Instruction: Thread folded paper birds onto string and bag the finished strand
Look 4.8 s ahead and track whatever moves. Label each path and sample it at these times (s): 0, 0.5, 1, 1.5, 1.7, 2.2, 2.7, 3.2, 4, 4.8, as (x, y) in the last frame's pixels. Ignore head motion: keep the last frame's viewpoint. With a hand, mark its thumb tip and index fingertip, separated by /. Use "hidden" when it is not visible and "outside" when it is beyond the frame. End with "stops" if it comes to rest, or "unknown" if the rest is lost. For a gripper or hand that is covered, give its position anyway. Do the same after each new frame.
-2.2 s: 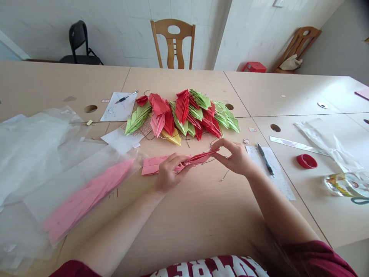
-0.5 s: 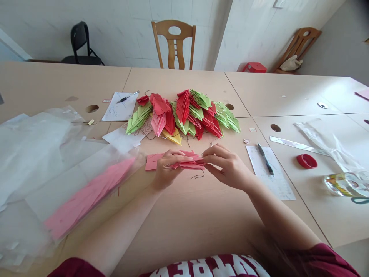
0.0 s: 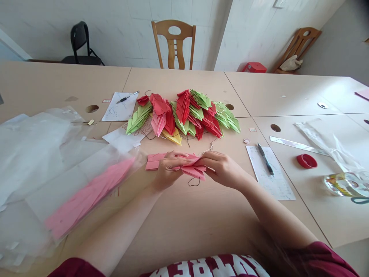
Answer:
strand of pink folded paper birds: (191, 166) (191, 167) (191, 165) (190, 161) (190, 162) (190, 161) (191, 162) (183, 156) (193, 163) (193, 164)
thin dark string: (194, 183) (194, 188) (197, 179) (198, 174) (196, 173) (195, 175) (196, 175) (194, 153) (206, 176) (206, 181)
left hand: (191, 167)/(193, 163) (192, 167)/(192, 171) (195, 171)/(193, 173) (193, 167)/(190, 167) (194, 167)/(189, 167) (196, 168)/(189, 170) (196, 169)/(188, 172) (183, 159)/(180, 162) (192, 167)/(188, 168) (193, 168)/(195, 163)
right hand: (203, 167)/(194, 168) (197, 171)/(193, 169) (196, 168)/(194, 168) (201, 161)/(201, 161) (199, 164)/(198, 164) (202, 160)/(202, 160) (205, 160)/(207, 162) (201, 156)/(196, 161) (212, 164)/(206, 162) (205, 166)/(199, 168)

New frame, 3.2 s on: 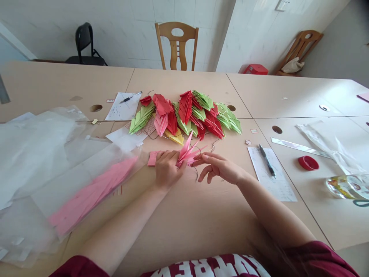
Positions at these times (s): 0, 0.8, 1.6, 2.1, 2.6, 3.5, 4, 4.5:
strand of pink folded paper birds: (186, 155) (195, 162) (196, 164) (195, 164) (195, 165) (198, 161) (193, 153) (194, 155)
thin dark string: (197, 152) (209, 175) (208, 180) (208, 181) (209, 181) (210, 175) (220, 171) (231, 157)
left hand: (186, 158)/(182, 162) (194, 167)/(191, 167) (195, 167)/(198, 163) (197, 169)/(196, 167) (196, 171)/(196, 169) (194, 166)/(194, 166) (186, 159)/(189, 152) (188, 160)/(187, 159)
right hand: (204, 155)/(198, 161) (215, 164)/(208, 161) (207, 166)/(201, 167) (206, 166)/(200, 168) (206, 166)/(203, 166) (224, 153)/(222, 156) (217, 153)/(217, 164) (232, 138)/(228, 147)

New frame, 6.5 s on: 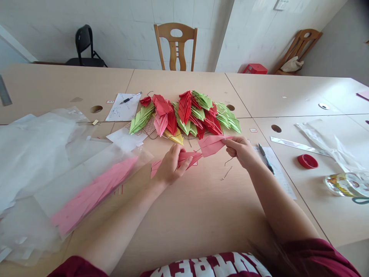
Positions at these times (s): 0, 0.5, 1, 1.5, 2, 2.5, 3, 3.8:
thin dark string: (229, 160) (230, 160) (229, 160) (229, 160) (228, 162) (226, 163) (226, 166) (219, 163)
left hand: (191, 158)/(186, 155) (185, 154)/(188, 155) (186, 155)/(188, 155) (186, 155)/(188, 157) (184, 154)/(185, 154) (186, 157)/(186, 152) (195, 167)/(185, 154) (195, 165)/(183, 141)
right hand: (222, 139)/(231, 147) (224, 138)/(233, 146) (222, 138)/(233, 148) (222, 138)/(232, 148) (219, 144)/(228, 154) (217, 151)/(212, 137) (220, 155)/(215, 147) (213, 145)/(217, 151)

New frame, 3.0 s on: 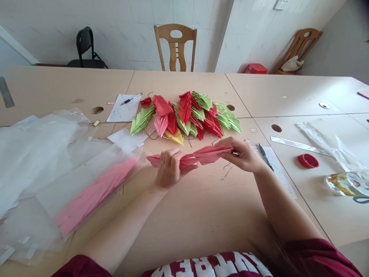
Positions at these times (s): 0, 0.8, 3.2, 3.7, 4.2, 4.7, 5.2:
strand of pink folded paper birds: (193, 158) (192, 153) (175, 148) (171, 161) (176, 149) (172, 150) (168, 150)
thin dark string: (226, 165) (219, 163) (202, 185) (202, 192) (196, 187) (190, 183) (184, 179)
left hand: (196, 167)/(186, 154) (196, 165)/(183, 141) (167, 139)/(167, 139) (156, 131)/(161, 128) (176, 142)/(179, 138) (169, 139)/(175, 143) (162, 137)/(167, 137)
right hand: (220, 155)/(215, 147) (213, 145)/(217, 151) (189, 169)/(194, 171) (185, 175)/(198, 179) (191, 165)/(195, 172) (200, 167)/(197, 174) (186, 185)/(186, 192)

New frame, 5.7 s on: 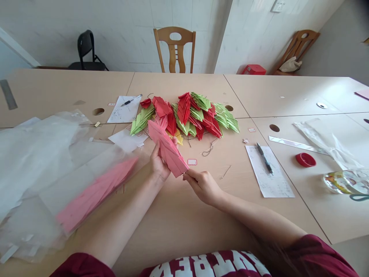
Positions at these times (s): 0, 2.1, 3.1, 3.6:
strand of pink folded paper birds: (169, 149) (197, 153) (194, 155) (192, 158)
left hand: (159, 140)/(170, 137) (195, 179)/(199, 161) (181, 160)/(182, 147) (183, 166)/(187, 151)
right hand: (187, 177)/(185, 183) (201, 163)/(198, 160) (210, 157)/(208, 145) (205, 163)/(198, 150)

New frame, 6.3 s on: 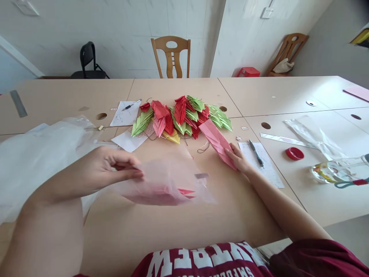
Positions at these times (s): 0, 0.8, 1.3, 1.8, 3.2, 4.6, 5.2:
strand of pink folded paper birds: (219, 144) (236, 158) (225, 159) (211, 162) (194, 158) (181, 159) (179, 159)
clear plastic bag containing pink paper birds: (161, 181) (170, 175) (171, 178) (170, 177) (180, 167) hidden (184, 168)
left hand: (140, 176)/(136, 179) (181, 155)/(176, 158) (180, 156)/(178, 159) (181, 158)/(178, 161) (186, 147)/(187, 149) unknown
right hand: (225, 149)/(225, 153) (251, 160)/(247, 161) (236, 158)/(232, 160) (224, 157)/(221, 160) (215, 152)/(216, 153) (204, 161)/(200, 156) (210, 171)/(207, 161)

